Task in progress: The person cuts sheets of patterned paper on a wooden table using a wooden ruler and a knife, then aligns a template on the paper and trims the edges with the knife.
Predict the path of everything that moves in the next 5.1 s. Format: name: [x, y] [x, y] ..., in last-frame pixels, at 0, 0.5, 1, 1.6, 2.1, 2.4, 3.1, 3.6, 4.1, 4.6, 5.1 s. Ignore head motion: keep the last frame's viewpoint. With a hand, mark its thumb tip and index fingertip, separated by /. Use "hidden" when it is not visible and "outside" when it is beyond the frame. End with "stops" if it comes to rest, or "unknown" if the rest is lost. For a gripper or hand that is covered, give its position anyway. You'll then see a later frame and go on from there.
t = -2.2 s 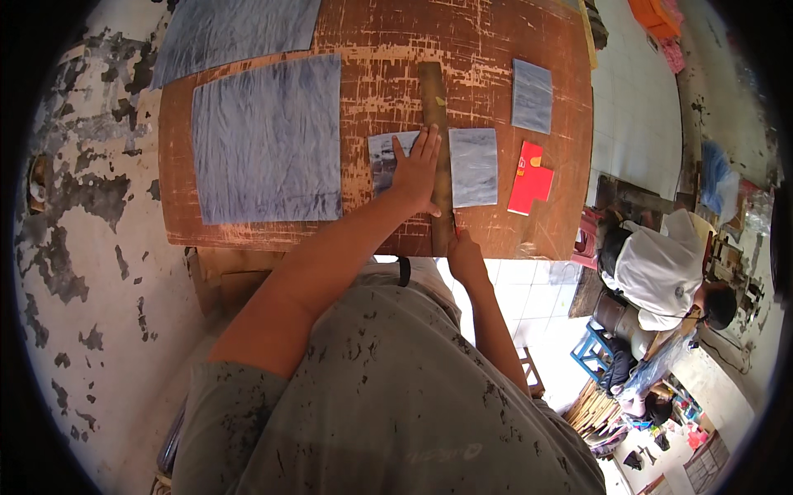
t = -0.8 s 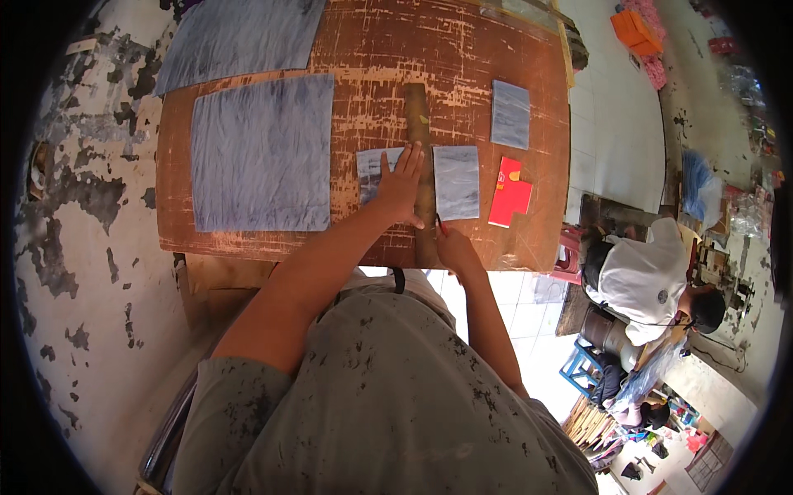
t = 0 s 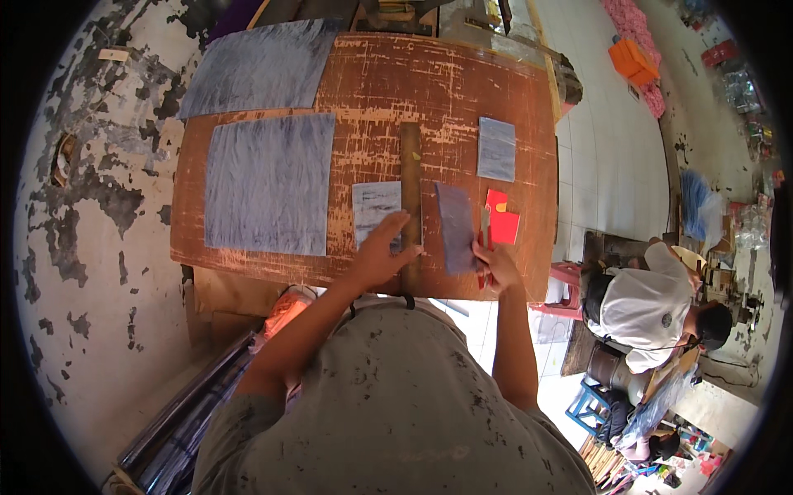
red-handled utility knife: [484, 245] [470, 333] [470, 336] [512, 224] [542, 179] [474, 246] [407, 264] [453, 254] [466, 257] [513, 236] [528, 239]
wooden ruler: [411, 208] [411, 208] [411, 208] [411, 208] [411, 208] [411, 208] [429, 207] [439, 200] [453, 196] stops
small rectangular blue-grey patterned paper: [456, 228] [457, 258] [448, 261] [473, 216] [501, 152] stops
left hand: [419, 256]/[404, 210] [435, 233]/[425, 211] [424, 231]/[413, 207] [370, 259]/[358, 235] [353, 276]/[338, 252] [350, 276]/[344, 263] [367, 257]/[362, 227] [350, 247]/[353, 223] stops
right hand: [471, 243]/[473, 247] [454, 276]/[419, 292] [446, 282]/[418, 299] [488, 227]/[489, 228] [527, 175]/[534, 172] [461, 245]/[471, 242] [398, 280]/[421, 253] [437, 272]/[460, 250] [452, 259]/[473, 250] [490, 234]/[520, 235] [506, 230]/[519, 232]

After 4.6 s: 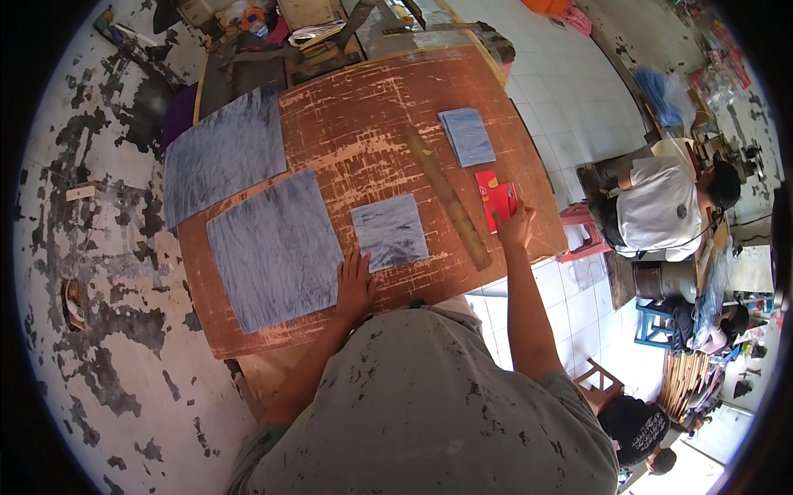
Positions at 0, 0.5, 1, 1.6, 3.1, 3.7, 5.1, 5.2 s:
red-handled utility knife: [513, 204] [527, 200] [439, 229] stops
red card template: [497, 200] [489, 200] [401, 231] stops
left hand: [373, 278]/[367, 254] [373, 280]/[367, 256] [403, 264]/[391, 233] [393, 260]/[388, 227] stops
right hand: [493, 211]/[519, 201] [505, 201]/[517, 198] [420, 233]/[433, 229] [425, 236]/[427, 225] stops

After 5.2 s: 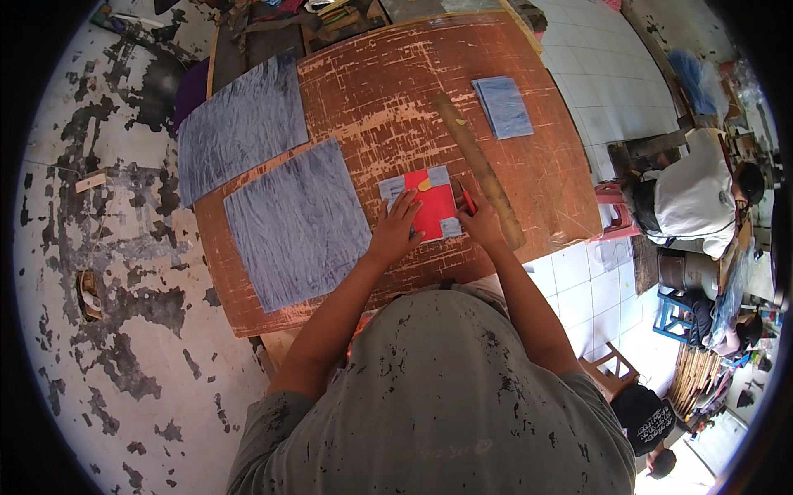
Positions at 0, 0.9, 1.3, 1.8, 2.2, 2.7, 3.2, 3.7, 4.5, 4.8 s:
red-handled utility knife: [468, 199] [464, 197] [465, 199] [462, 192] [439, 207] [474, 207] [469, 220] [450, 211] [433, 209] [431, 204]
red card template: [431, 204] [429, 204] [430, 204] [425, 203] [418, 209] [435, 210] [426, 227] [417, 212] stops
small square blue-grey patterned paper: [420, 207] [420, 207] [421, 206] [420, 205] [420, 201] [446, 203] [427, 214] [421, 203] stops
left hand: [423, 234]/[418, 202] [422, 234]/[419, 202] [422, 234]/[419, 201] [420, 233]/[416, 199] [429, 216]/[424, 186] [419, 214]/[415, 204] [401, 224]/[398, 222] [390, 231]/[384, 242] [398, 232]/[391, 214] [399, 229]/[394, 210]
right hand: [459, 212]/[460, 201] [449, 209]/[458, 202] [444, 209]/[456, 202] [444, 204]/[453, 201] [452, 218]/[456, 206] [469, 216]/[473, 198] [454, 228]/[466, 212] [445, 224]/[452, 205] [434, 219]/[429, 196] [433, 214]/[426, 192]

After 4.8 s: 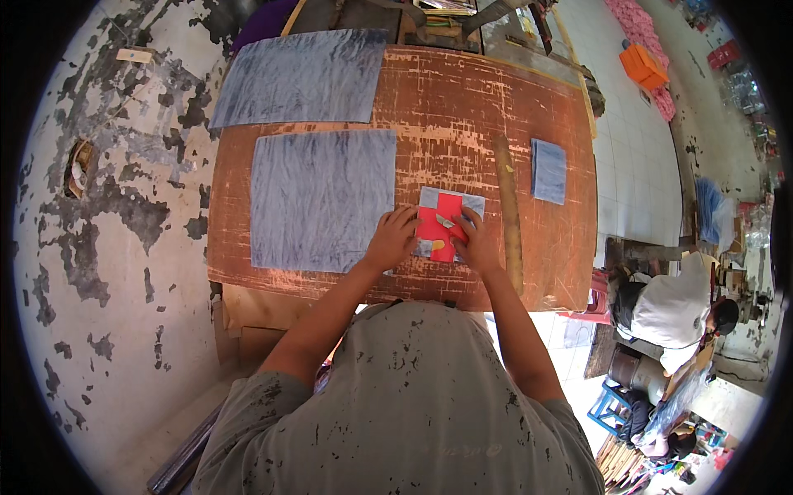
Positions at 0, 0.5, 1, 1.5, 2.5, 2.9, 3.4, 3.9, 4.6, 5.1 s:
red-handled utility knife: [455, 229] [456, 229] [458, 230] [458, 229] [459, 228] [459, 227] [460, 227] [455, 227] [517, 263] [517, 254]
left hand: [417, 240]/[420, 220] [411, 237]/[420, 221] [411, 238]/[419, 220] [413, 237]/[420, 217] [414, 236]/[421, 221] [412, 235]/[421, 219] [414, 235]/[421, 219] [434, 242]/[439, 216] [435, 241]/[445, 208] [434, 240]/[442, 204]

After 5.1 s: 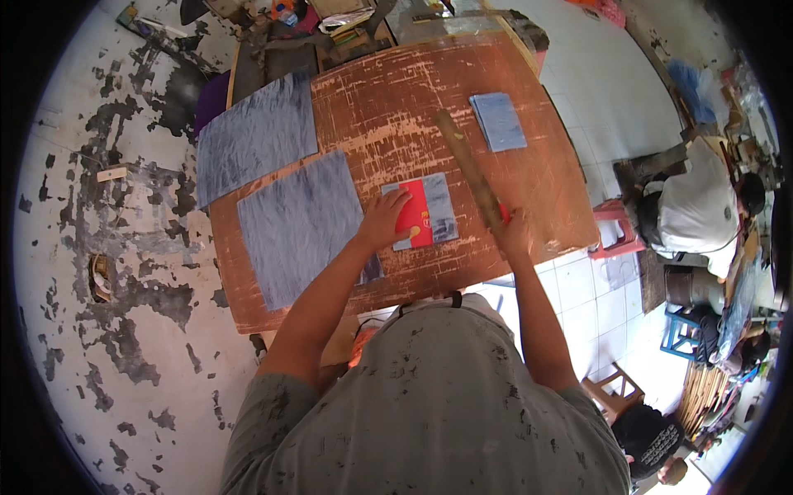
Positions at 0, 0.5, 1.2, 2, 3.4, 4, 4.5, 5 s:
red-handled utility knife: [504, 213] [481, 248] [452, 269] [428, 267] stops
wooden ruler: [476, 178] [453, 210] [426, 222] [419, 216] stops
right hand: [492, 225]/[509, 215] [466, 256]/[473, 247] [435, 277]/[445, 272] [424, 279]/[442, 252] stops

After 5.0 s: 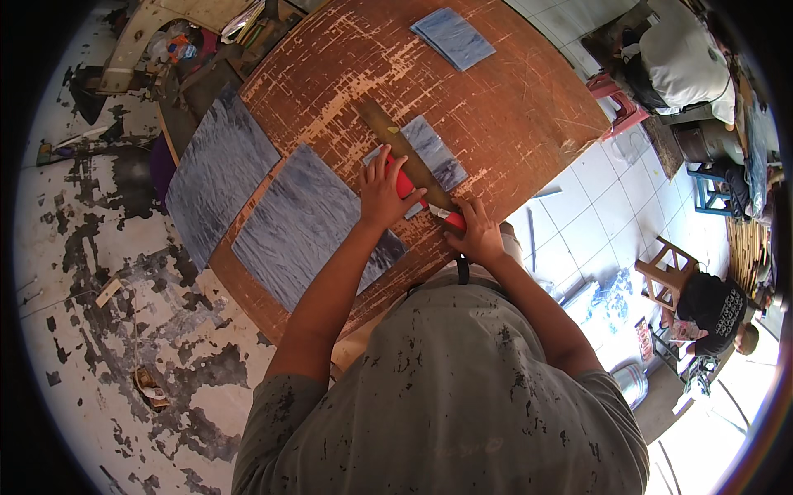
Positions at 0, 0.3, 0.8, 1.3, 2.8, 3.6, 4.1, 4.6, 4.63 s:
red-handled utility knife: [451, 218] [452, 217] [452, 216] [453, 215] [412, 136] [451, 188] [415, 135] [439, 176] [442, 181]
red card template: [401, 181] [402, 181] [404, 183] [406, 182] [427, 203] stops
left hand: [424, 191]/[402, 157] [423, 191]/[402, 157] [427, 193]/[403, 156] [427, 193]/[396, 149] [429, 197]/[394, 140] stops
right hand: [449, 236]/[457, 199] [449, 235]/[457, 198] [450, 235]/[457, 199] [452, 231]/[459, 198] [412, 164]/[424, 150] [447, 198]/[459, 194] [413, 160]/[424, 148] [428, 196]/[443, 188] [432, 199]/[446, 192]

